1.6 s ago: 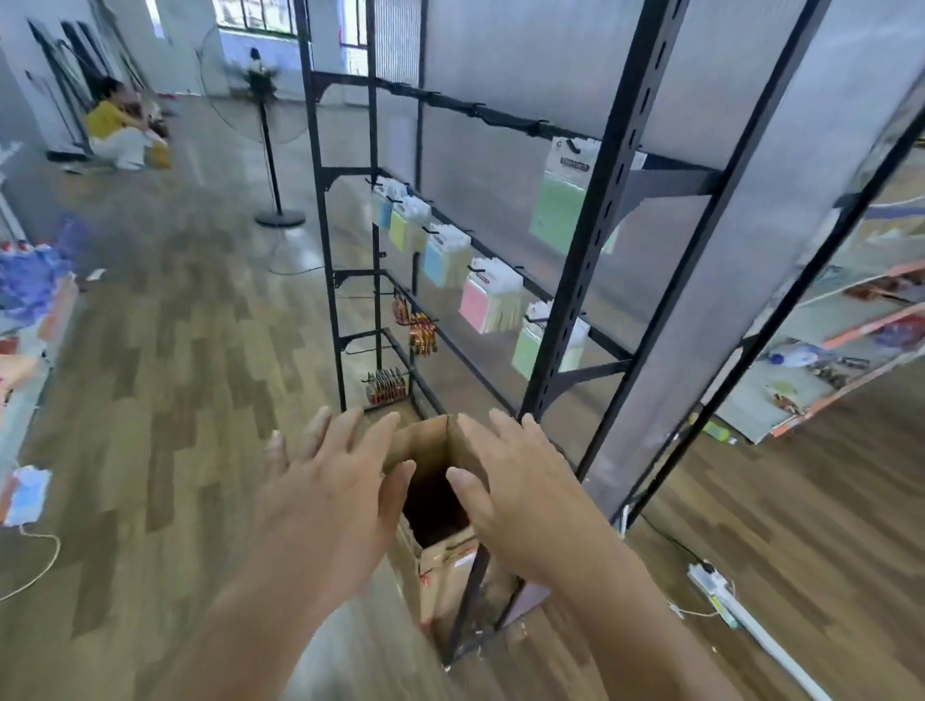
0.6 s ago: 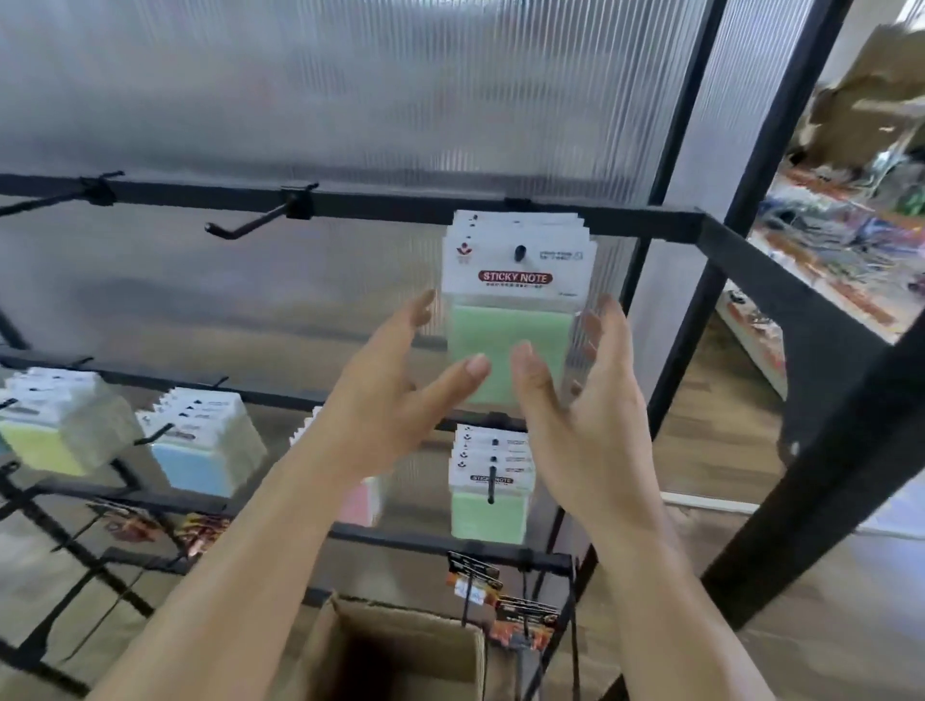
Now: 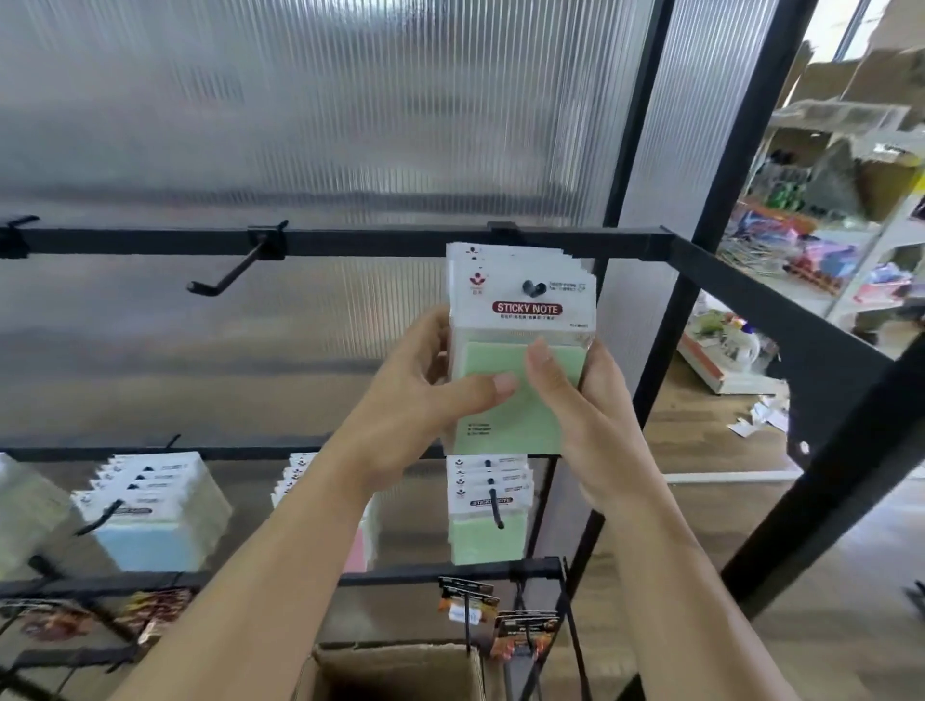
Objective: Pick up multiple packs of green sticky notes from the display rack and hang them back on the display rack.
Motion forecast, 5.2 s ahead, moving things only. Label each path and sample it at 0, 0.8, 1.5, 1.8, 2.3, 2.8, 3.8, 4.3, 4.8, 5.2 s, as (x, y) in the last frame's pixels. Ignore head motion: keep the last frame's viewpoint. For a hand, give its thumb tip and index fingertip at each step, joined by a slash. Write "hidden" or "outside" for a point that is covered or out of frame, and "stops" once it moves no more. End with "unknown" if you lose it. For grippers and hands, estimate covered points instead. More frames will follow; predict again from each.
stack of green sticky note packs: (517, 351) outside outside outside outside outside outside outside outside outside
left hand: (509, 391)/(491, 324) outside/(763, 623) outside outside outside outside outside outside outside outside
right hand: (519, 341)/(517, 315) outside/(811, 675) unknown

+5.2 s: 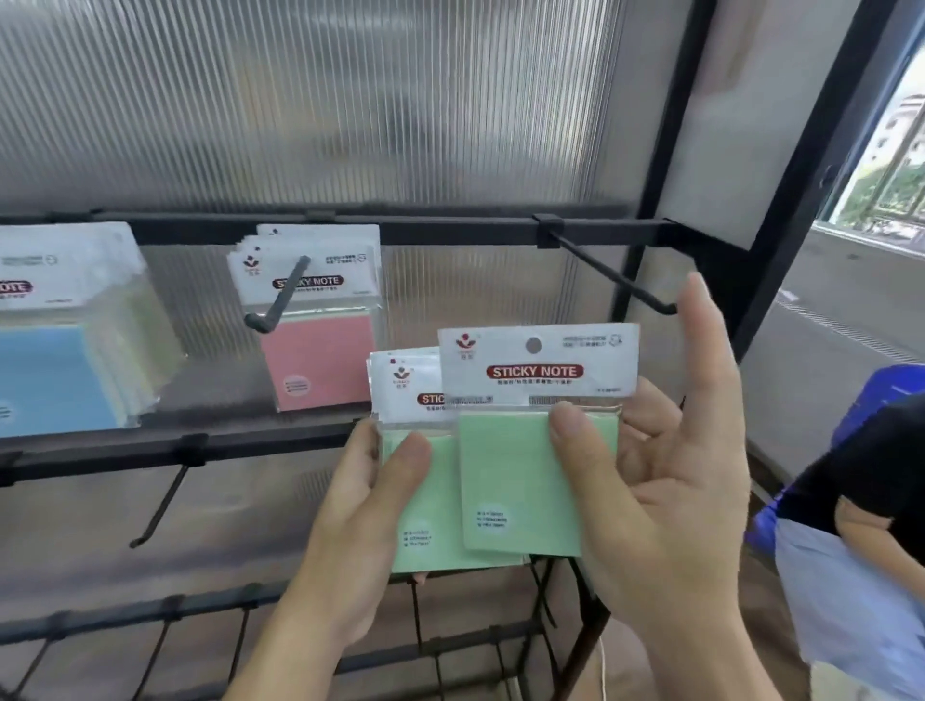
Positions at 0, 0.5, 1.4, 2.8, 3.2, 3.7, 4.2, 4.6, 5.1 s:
stack of green sticky note packs: (431, 460) (447, 444) (473, 419) (507, 424) (497, 423) (461, 415) (501, 406) (483, 380) (509, 411)
green sticky note pack: (538, 441) (545, 364) (552, 298) (630, 256) (630, 256) hidden hidden hidden hidden
green sticky note pack: hidden hidden hidden (745, 398) (654, 375) (569, 301) (642, 270) stops
green sticky note pack: hidden hidden hidden hidden hidden hidden (562, 406) (638, 420) (692, 391)

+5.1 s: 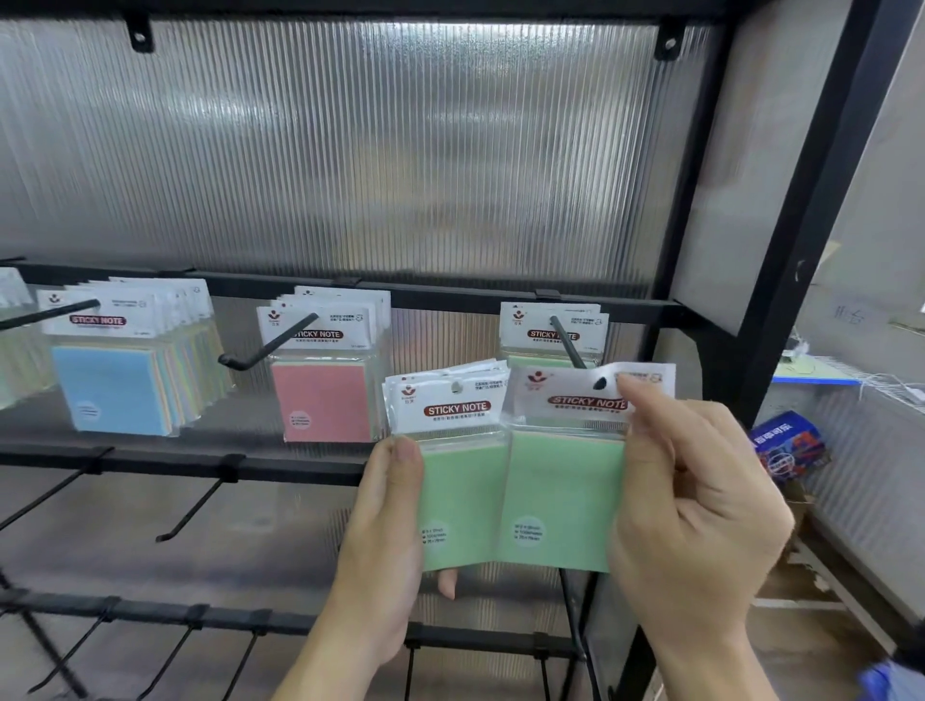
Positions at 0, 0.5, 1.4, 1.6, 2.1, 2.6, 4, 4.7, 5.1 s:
stack of green sticky note packs: (451, 467) (462, 467) (451, 464) (435, 457) (464, 456) (437, 442) (437, 446) (416, 424) (447, 462)
green sticky note pack: (578, 467) (584, 475) (561, 426) (547, 387) (559, 359) (559, 359) hidden hidden hidden
green sticky note pack: hidden hidden hidden hidden hidden (525, 471) (547, 378) (560, 360) (560, 360)
green sticky note pack: hidden hidden hidden hidden hidden hidden hidden (496, 477) (576, 471)
left hand: (412, 442)/(460, 436) (430, 442)/(468, 447) (411, 443)/(446, 443) (392, 435)/(429, 430) (422, 422)/(455, 432) (419, 435)/(460, 435) (387, 430)/(426, 421) (428, 437)/(472, 431) (415, 449)/(458, 431)
right hand: (649, 408)/(626, 381) (653, 422)/(647, 377) (620, 380)/(601, 345) (588, 364)/(584, 329) (506, 427)/(517, 404) (578, 421)/(613, 417) (585, 380)/(583, 352) (560, 438)/(565, 457) (661, 428)/(674, 408)

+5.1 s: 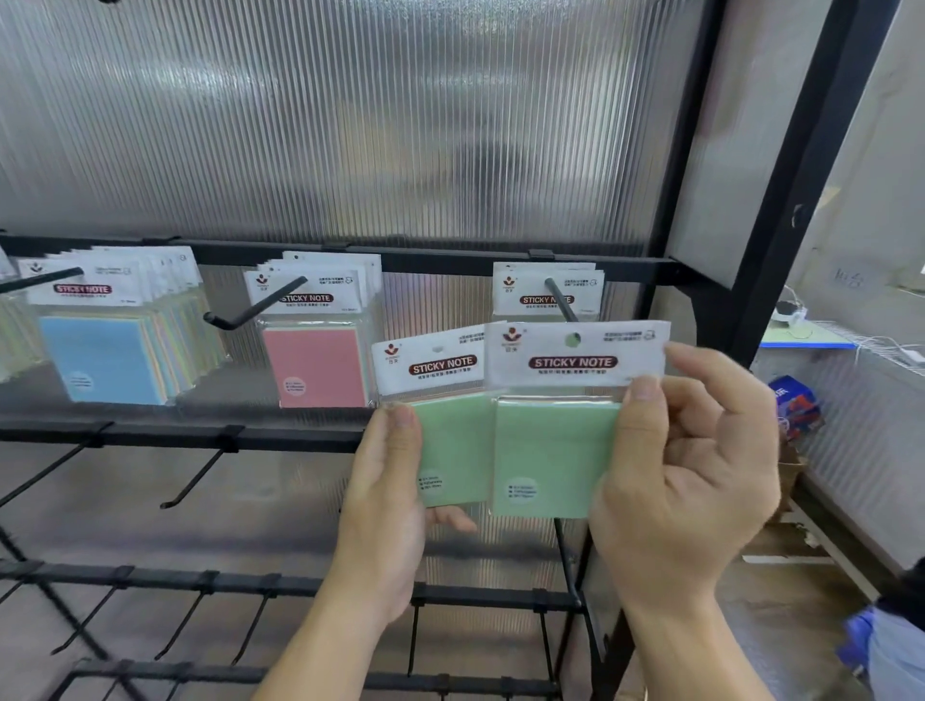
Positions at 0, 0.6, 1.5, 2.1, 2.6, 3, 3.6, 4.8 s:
stack of green sticky note packs: (441, 419) (445, 416) (435, 398) (431, 405) (451, 412) (456, 411) (431, 410) (576, 414)
green sticky note pack: (567, 419) (577, 409) (547, 340) (554, 295) (554, 295) (554, 295) hidden hidden
green sticky note pack: hidden hidden hidden (516, 418) (573, 415) (579, 409) (552, 358) (553, 290)
left hand: (408, 407)/(452, 390) (405, 407)/(443, 394) (388, 385)/(426, 369) (424, 382)/(465, 383) (422, 396)/(472, 391) (428, 394)/(477, 401) (385, 397)/(425, 387) (516, 369)/(581, 394)
right hand: (652, 376)/(664, 352) (659, 377)/(631, 330) (575, 341)/(574, 329) (578, 367)/(583, 383) (662, 370)/(709, 339) (665, 372)/(639, 333) (602, 338)/(585, 303) (679, 360)/(645, 401)

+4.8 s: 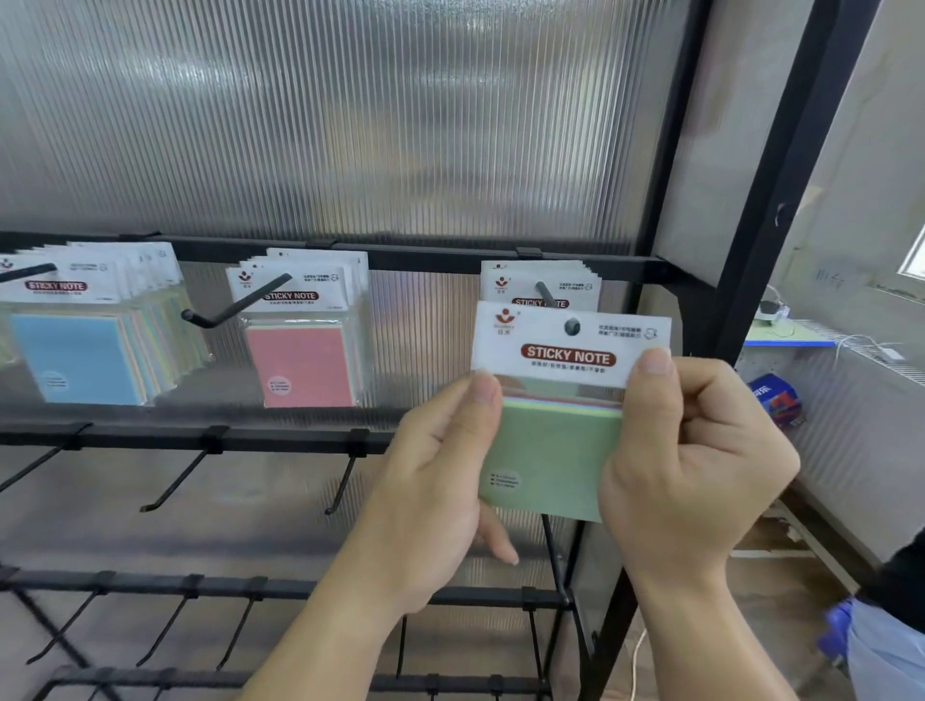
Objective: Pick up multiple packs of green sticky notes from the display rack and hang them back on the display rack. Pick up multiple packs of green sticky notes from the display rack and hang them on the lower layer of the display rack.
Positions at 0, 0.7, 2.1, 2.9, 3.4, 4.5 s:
stack of green sticky note packs: (564, 412) (541, 396) hidden hidden hidden hidden
left hand: (503, 367)/(568, 393) (502, 351)/(555, 371) (82, 652)/(67, 610) outside unknown
right hand: (665, 358)/(632, 399) (609, 336)/(591, 379) (188, 593)/(202, 532) outside outside outside

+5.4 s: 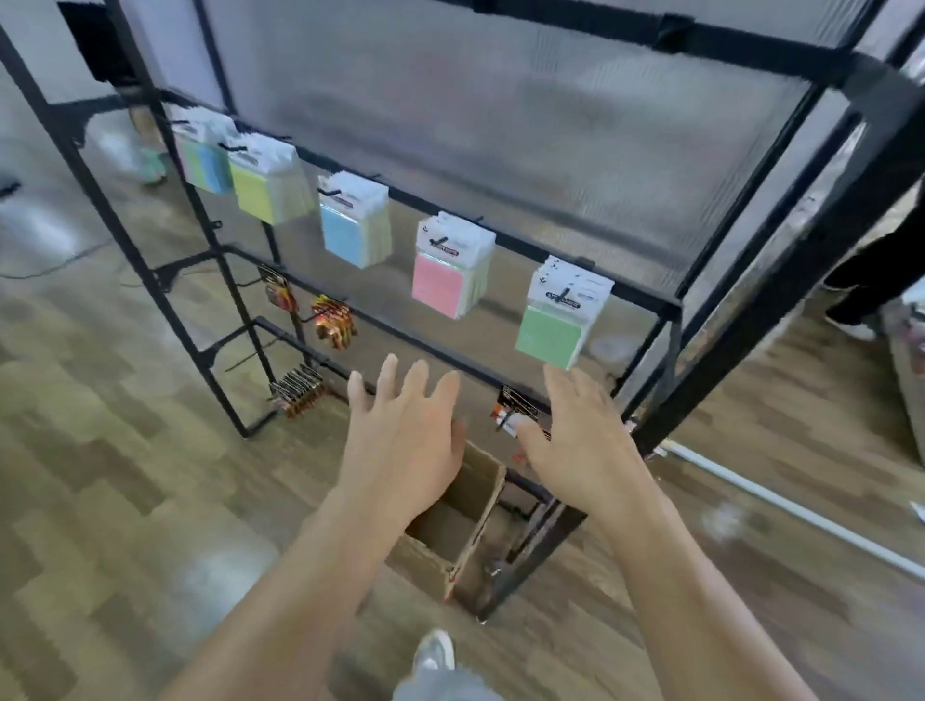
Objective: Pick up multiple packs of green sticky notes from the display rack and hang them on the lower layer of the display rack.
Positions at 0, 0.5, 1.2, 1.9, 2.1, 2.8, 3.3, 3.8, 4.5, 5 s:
stack of green sticky note packs: (559, 314) (559, 314) (560, 318) (536, 342) (568, 433) outside hidden hidden hidden hidden
left hand: (457, 407)/(455, 359) (518, 328)/(510, 293) (529, 338)/(546, 291) (494, 336)/(537, 308) (554, 431)/(584, 397) outside unknown
right hand: (515, 409)/(546, 358) (543, 334)/(601, 306) (558, 344)/(578, 300) (522, 360)/(564, 322) (564, 455)/(597, 407) unknown

